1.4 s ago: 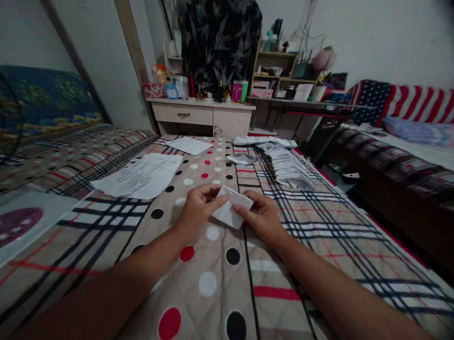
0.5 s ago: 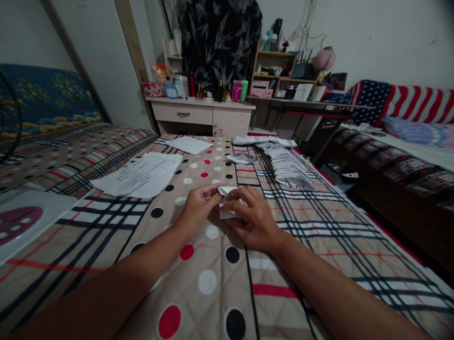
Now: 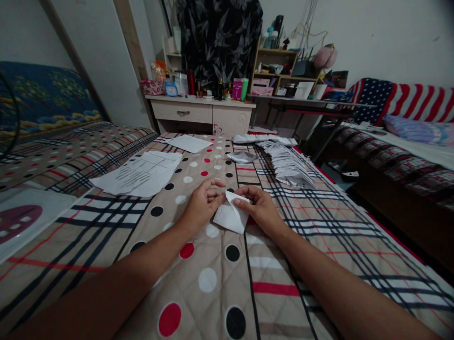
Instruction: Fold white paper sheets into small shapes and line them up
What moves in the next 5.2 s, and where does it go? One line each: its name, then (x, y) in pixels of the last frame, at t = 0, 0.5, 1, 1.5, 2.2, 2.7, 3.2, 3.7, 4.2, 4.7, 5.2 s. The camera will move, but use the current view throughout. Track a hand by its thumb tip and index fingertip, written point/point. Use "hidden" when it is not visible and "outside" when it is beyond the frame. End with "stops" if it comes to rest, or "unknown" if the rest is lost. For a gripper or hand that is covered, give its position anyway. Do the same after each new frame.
left hand: (230, 196)/(224, 187) (232, 199)/(225, 188) (232, 198)/(224, 187) (234, 198)/(226, 187) (234, 200)/(227, 187) (236, 199)/(232, 195) (232, 199)/(229, 194) (232, 198)/(229, 195) (227, 188)/(226, 182) (230, 195)/(222, 181) (229, 197)/(226, 187)
right hand: (231, 201)/(235, 197) (232, 201)/(238, 192) (234, 199)/(234, 195) (236, 197)/(234, 197) (239, 199)/(237, 200) (238, 200)/(237, 201) (238, 202)/(235, 198) (238, 198)/(235, 192) (236, 199)/(237, 190) (233, 197)/(235, 206) (235, 205)/(232, 195)

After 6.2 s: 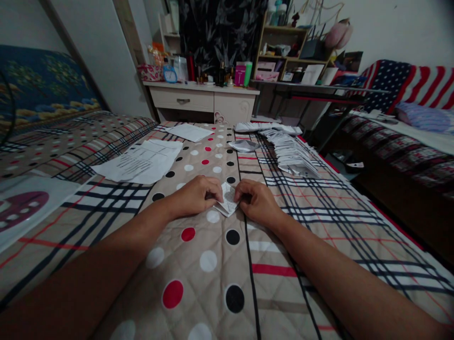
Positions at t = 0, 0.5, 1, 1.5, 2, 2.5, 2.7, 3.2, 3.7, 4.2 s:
folded white paper: (227, 199) (226, 200) (225, 200) (226, 198) (226, 194) (229, 194) (227, 193) stops
left hand: (216, 202)/(225, 207) (214, 200)/(219, 205) (211, 201)/(219, 208) (222, 207)/(220, 185) (223, 197)/(215, 193) (212, 188)/(219, 194) (213, 195)/(221, 199) (221, 189)/(215, 195) stops
right hand: (246, 203)/(236, 203) (245, 202)/(232, 202) (240, 208)/(234, 210) (231, 203)/(238, 194) (235, 196)/(240, 198) (248, 193)/(242, 197) (245, 200)/(239, 199) (237, 190)/(240, 194) stops

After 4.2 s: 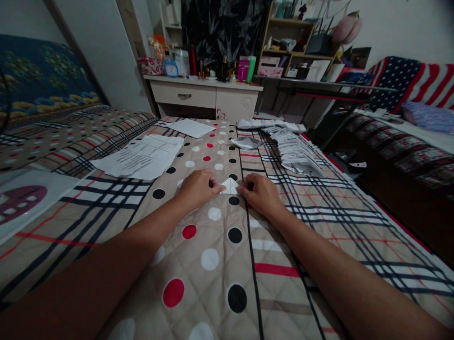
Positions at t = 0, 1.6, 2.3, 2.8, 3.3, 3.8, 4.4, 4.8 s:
folded white paper: (230, 187) (230, 180) (232, 175) (223, 171) (225, 173) (223, 175) (226, 180) (233, 174)
left hand: (224, 187)/(216, 191) (230, 188)/(220, 193) (221, 171)/(217, 180) (233, 176)/(227, 184) (213, 154)/(225, 177) (221, 163)/(227, 173) (223, 182)/(224, 174) (225, 169)/(230, 173)

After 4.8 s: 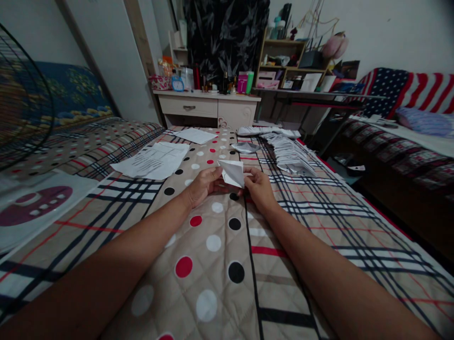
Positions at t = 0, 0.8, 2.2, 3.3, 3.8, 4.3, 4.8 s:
folded white paper: (233, 173) (227, 171) (229, 176) (226, 179) stops
left hand: (226, 168)/(231, 172) (222, 173)/(219, 173) (230, 178)/(232, 175) (230, 182)/(231, 171) stops
right hand: (239, 176)/(238, 172) (236, 173)/(239, 165) (235, 176)/(234, 178) (234, 186)/(228, 183) stops

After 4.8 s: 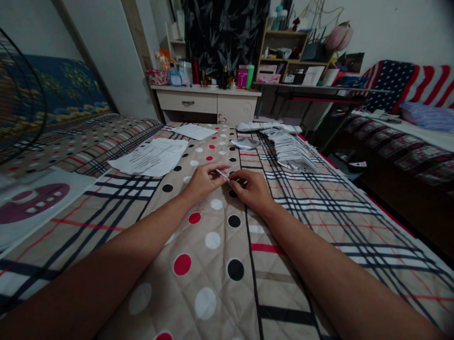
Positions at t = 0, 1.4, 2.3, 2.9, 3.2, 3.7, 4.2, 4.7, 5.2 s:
folded white paper: (224, 176) (226, 173) (229, 176) (224, 174) (228, 181) (228, 189) (230, 182) (232, 173) (231, 176)
left hand: (228, 179)/(231, 167) (228, 177)/(233, 166) (232, 191)/(230, 181) (231, 180)/(227, 168) (235, 184)/(234, 163) (231, 175)/(226, 185) (229, 175)/(227, 182) (235, 182)/(229, 184) (230, 184)/(224, 189)
right hand: (232, 182)/(227, 179) (234, 179)/(227, 169) (240, 180)/(237, 169) (231, 173)/(234, 168) (228, 178)/(231, 182) (229, 180)/(233, 188) (233, 175)/(234, 182) (236, 174)/(239, 175) (234, 172)/(235, 176)

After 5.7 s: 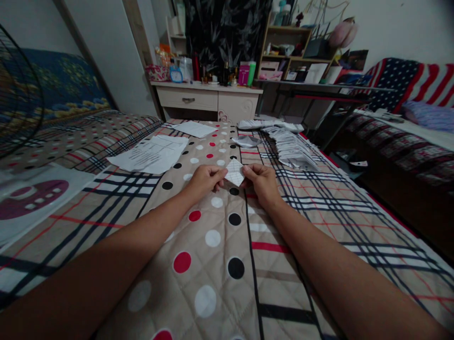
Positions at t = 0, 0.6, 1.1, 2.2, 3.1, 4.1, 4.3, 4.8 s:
left hand: (230, 170)/(224, 182) (227, 168)/(226, 166) (224, 172)/(226, 168) (229, 171)/(229, 171) (226, 171)/(227, 172) (219, 176)/(228, 181) (217, 176)/(225, 181) (214, 176)/(222, 179)
right hand: (240, 167)/(241, 176) (228, 179)/(235, 189) (231, 179)/(231, 167) (235, 174)/(232, 171) (242, 174)/(236, 171) (241, 170)/(240, 176) (241, 169)/(244, 179) (242, 167)/(249, 179)

